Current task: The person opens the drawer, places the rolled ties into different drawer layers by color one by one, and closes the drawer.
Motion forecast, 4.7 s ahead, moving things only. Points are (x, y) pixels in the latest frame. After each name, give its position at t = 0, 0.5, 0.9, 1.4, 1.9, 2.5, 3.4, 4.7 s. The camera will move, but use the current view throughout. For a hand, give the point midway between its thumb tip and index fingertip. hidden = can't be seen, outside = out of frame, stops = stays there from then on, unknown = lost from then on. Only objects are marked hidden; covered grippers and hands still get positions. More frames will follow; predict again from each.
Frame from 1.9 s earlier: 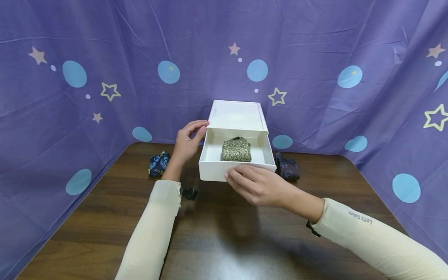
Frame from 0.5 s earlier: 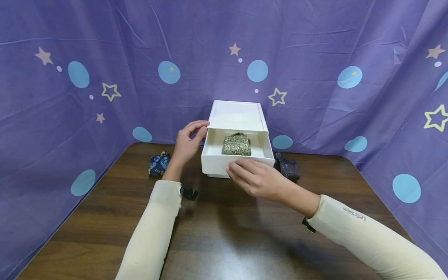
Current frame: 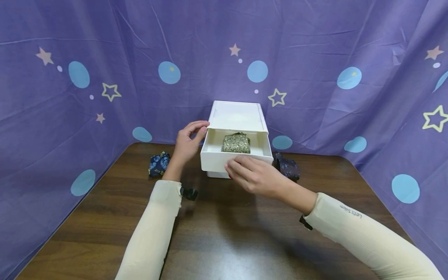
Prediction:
white drawer with red knob: (237, 155) (237, 154) (236, 153) (236, 152) (236, 150) (237, 148) (237, 145) (237, 142)
right hand: (224, 169) (224, 166) (225, 164) (225, 162) (225, 160) (226, 157) (227, 153) (228, 149)

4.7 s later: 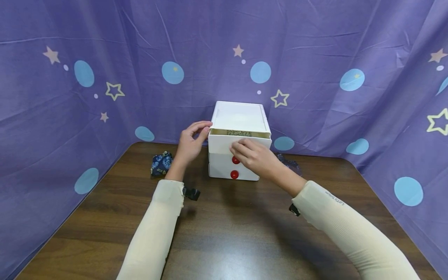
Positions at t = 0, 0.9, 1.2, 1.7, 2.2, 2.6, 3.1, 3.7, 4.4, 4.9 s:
right hand: (230, 149) (230, 147) (229, 146) (229, 144) (228, 143) (228, 143) (226, 145) (225, 156) (225, 161) (228, 161)

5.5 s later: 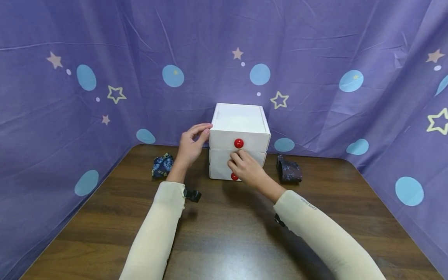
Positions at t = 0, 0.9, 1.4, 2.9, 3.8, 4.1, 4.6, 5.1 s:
right hand: (229, 161) (228, 164) (228, 165) (227, 168) (227, 170) (227, 171) (226, 173) (226, 175)

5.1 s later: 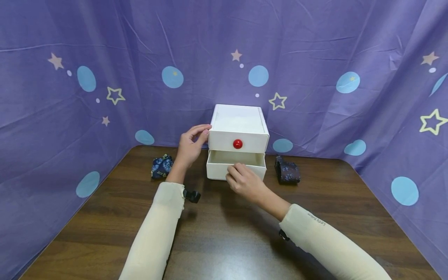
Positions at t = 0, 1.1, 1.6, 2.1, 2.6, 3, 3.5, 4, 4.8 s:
white drawer with red knob: (236, 167) (236, 170) (237, 171) (237, 171) (236, 173) (237, 174) (237, 174) stops
right hand: (225, 176) (225, 181) (225, 182) (226, 184) (225, 186) (225, 187) (225, 188) (225, 189) (225, 193)

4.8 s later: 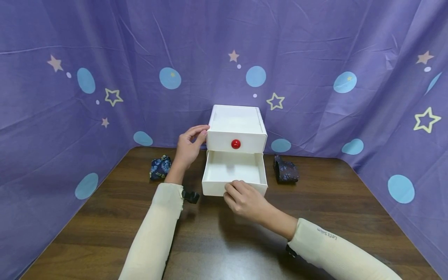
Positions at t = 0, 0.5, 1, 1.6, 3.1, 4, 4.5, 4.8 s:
right hand: (223, 192) (223, 195) (224, 198) (223, 201) (222, 208) (221, 199) (241, 173) (257, 161)

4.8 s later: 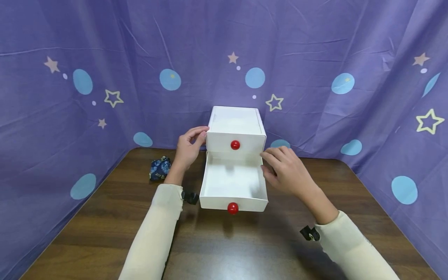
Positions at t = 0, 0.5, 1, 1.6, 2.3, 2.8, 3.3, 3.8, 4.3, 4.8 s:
dark purple rolled tie: (286, 171) (286, 171) (286, 171) (283, 171) (283, 170) (282, 168) (282, 168) (285, 163) (288, 155) (286, 154)
right hand: (257, 161) (272, 156) (277, 164) (278, 173) (275, 170) (275, 169) (274, 168) (277, 163) (280, 157) (281, 156)

